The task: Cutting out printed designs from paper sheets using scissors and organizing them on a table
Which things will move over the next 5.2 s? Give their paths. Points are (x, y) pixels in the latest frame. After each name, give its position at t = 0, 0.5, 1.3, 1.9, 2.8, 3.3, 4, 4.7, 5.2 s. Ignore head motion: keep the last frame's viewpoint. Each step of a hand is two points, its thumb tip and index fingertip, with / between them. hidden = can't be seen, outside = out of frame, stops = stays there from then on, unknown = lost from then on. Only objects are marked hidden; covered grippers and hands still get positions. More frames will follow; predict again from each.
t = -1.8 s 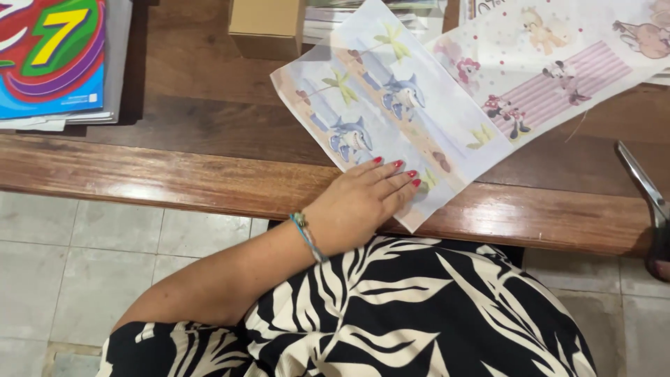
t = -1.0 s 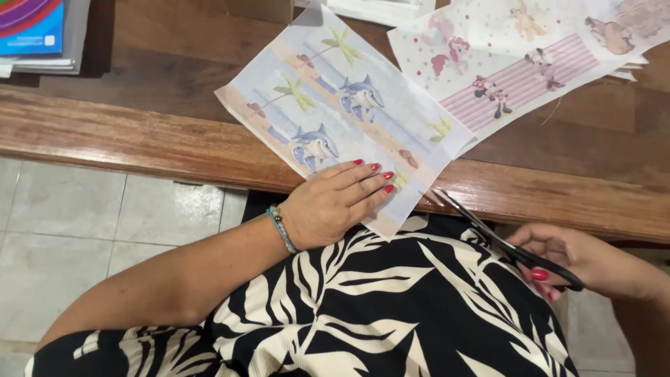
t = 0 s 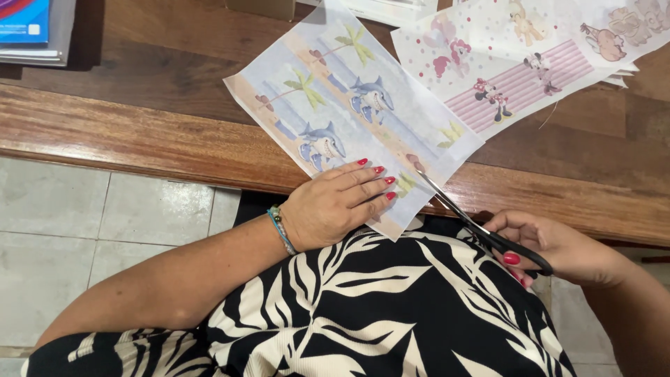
black-handled scissors: (478, 229) (474, 226) (472, 225) (473, 225) (476, 223) (463, 214) (452, 208) stops
left hand: (381, 217)/(394, 199) (381, 216)/(394, 196) (380, 218)/(393, 195) (380, 219)/(392, 196) (366, 205)/(381, 187) (362, 207)/(380, 192) stops
right hand: (503, 260)/(484, 239) (490, 260)/(477, 234) (489, 260)/(475, 231) (490, 259)/(477, 232) (497, 254)/(482, 230) (485, 239)/(467, 224) (478, 229)/(458, 213) (473, 233)/(460, 220) (477, 232)/(463, 216)

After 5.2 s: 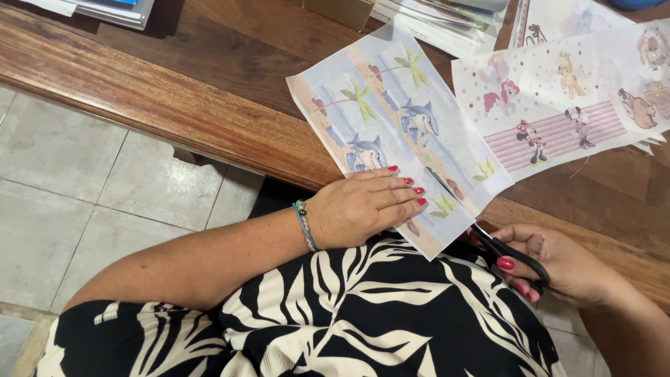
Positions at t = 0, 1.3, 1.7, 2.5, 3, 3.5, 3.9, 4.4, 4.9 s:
black-handled scissors: (482, 232) (484, 233) (487, 237) (485, 238) (493, 234) (495, 236) (493, 235) (499, 230) (463, 211)
shark beach print sheet: (400, 139) (404, 149) (403, 149) (405, 149) (406, 147) (408, 147) (416, 152) (421, 153) (409, 154)
left hand: (398, 219)/(423, 206) (400, 220)/(424, 214) (398, 219)/(423, 214) (398, 218)/(423, 213) (399, 218)/(425, 209) (402, 219)/(426, 207) (401, 219)/(426, 207) (401, 221)/(424, 211) (380, 224)/(400, 143)
right hand: (503, 264)/(488, 247) (495, 248)/(468, 234) (494, 251)/(477, 241) (487, 254)/(471, 242) (477, 243)/(456, 228) (475, 243)/(469, 241) (471, 244)/(469, 243) (471, 233)/(456, 220) (465, 229)/(450, 216)

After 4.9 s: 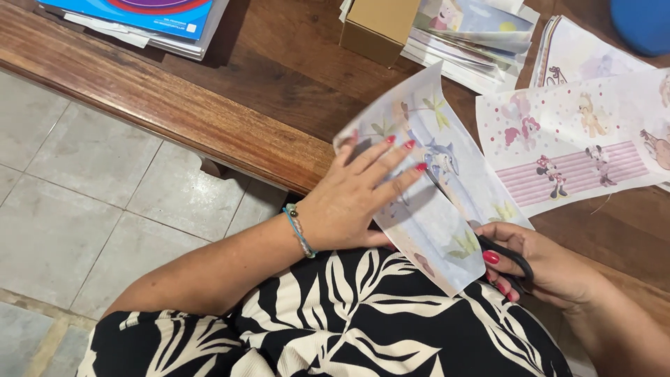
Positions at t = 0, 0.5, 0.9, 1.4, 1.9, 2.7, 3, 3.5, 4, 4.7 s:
black-handled scissors: (482, 239) (476, 230) (471, 224) (467, 216) (461, 205) (449, 197) (446, 196) (442, 194) (430, 185) (420, 176)
shark beach print sheet: (431, 180) (422, 178) (421, 179) (419, 182) (418, 183) (411, 184) (411, 185) (409, 186) (413, 187) (415, 190)
left hand: (400, 245)/(423, 170) (383, 215)/(408, 200) (385, 213)/(407, 201) (385, 214)/(407, 202) (388, 211)/(408, 202) stops
right hand: (483, 256)/(468, 242) (485, 251)/(471, 237) (480, 248)/(468, 236) (482, 245)/(469, 229) (472, 235)/(459, 220) (465, 218)/(456, 205) (463, 220)/(454, 206) (457, 216)/(448, 203) (448, 206)/(438, 181) (440, 198)/(433, 175)

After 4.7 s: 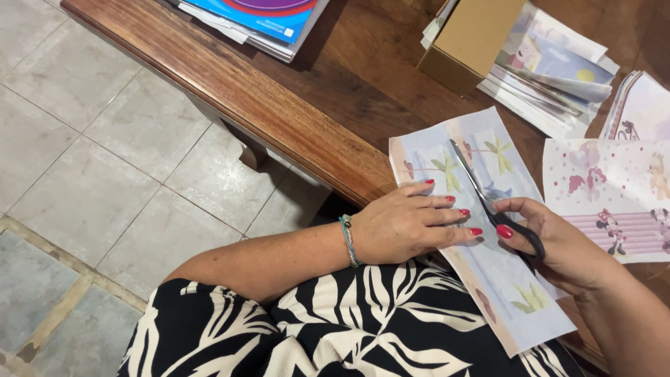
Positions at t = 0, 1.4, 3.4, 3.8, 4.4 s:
black-handled scissors: (491, 209) (479, 192) outside stops
shark beach print sheet: (479, 222) (478, 223) (546, 212) (528, 212) (526, 213)
left hand: (449, 241)/(475, 235) (445, 241)/(475, 233) (529, 208)/(545, 205) (509, 210)/(529, 207) (500, 241)/(533, 210)
right hand: (498, 234)/(491, 209) (483, 213)/(479, 190) unknown

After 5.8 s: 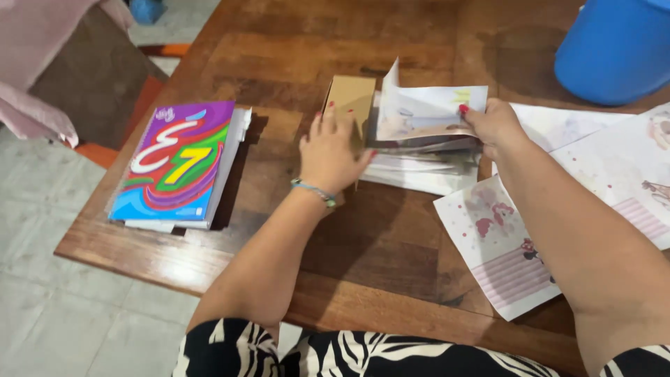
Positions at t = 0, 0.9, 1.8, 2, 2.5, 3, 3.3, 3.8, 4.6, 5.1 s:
shark beach print sheet: (431, 111) (409, 125) (421, 130) (416, 131) (584, 103) stops
long cartoon print strip with ponies and Minnie Mouse: (612, 183) (612, 183) (612, 183) (612, 183) (612, 183) (612, 183) (629, 185) (641, 188) (654, 173) (669, 173)
brown cardboard box: (349, 115) (335, 90) (363, 109) (347, 113) (353, 121) (493, 118) stops
left hand: (371, 153)/(349, 112) (341, 125)/(325, 79) (378, 148)/(371, 106) (359, 153)/(350, 110) (373, 158)/(355, 108) (457, 213)/(441, 177) (466, 215)/(462, 184) (464, 209)/(462, 178) (470, 214)/(460, 175) (484, 252)/(465, 177)
right hand: (454, 104)/(462, 107) (453, 130)/(459, 127) (457, 130)/(463, 127) (458, 130)/(464, 126) (488, 125)/(505, 95) (633, 270)/(627, 224) (623, 271)/(612, 252) outside outside unknown

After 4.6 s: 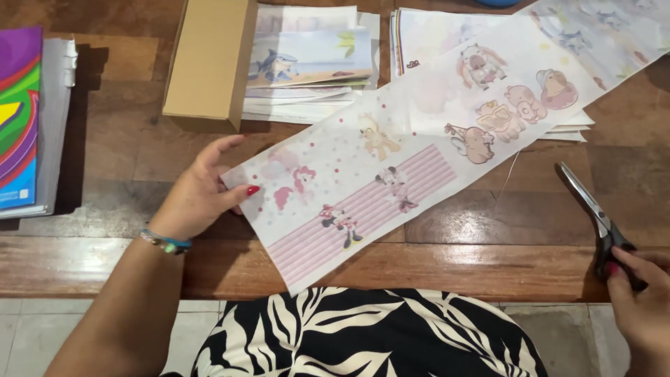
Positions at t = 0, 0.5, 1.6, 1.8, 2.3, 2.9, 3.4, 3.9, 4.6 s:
black-handled scissors: (604, 227) hidden (510, 248) (502, 236) (493, 233) (490, 231) (492, 232) (478, 219) (468, 211)
long cartoon print strip with ponies and Minnie Mouse: (445, 117) (451, 123) (443, 133) (441, 132) (435, 132) (432, 133) (429, 132) (425, 134) (420, 136)
left hand: (255, 189)/(246, 140) (266, 232)/(235, 149) (306, 279)/(324, 263) (306, 280)/(325, 261) (305, 280)/(323, 263) (306, 280)/(324, 262) (305, 280)/(323, 264) stops

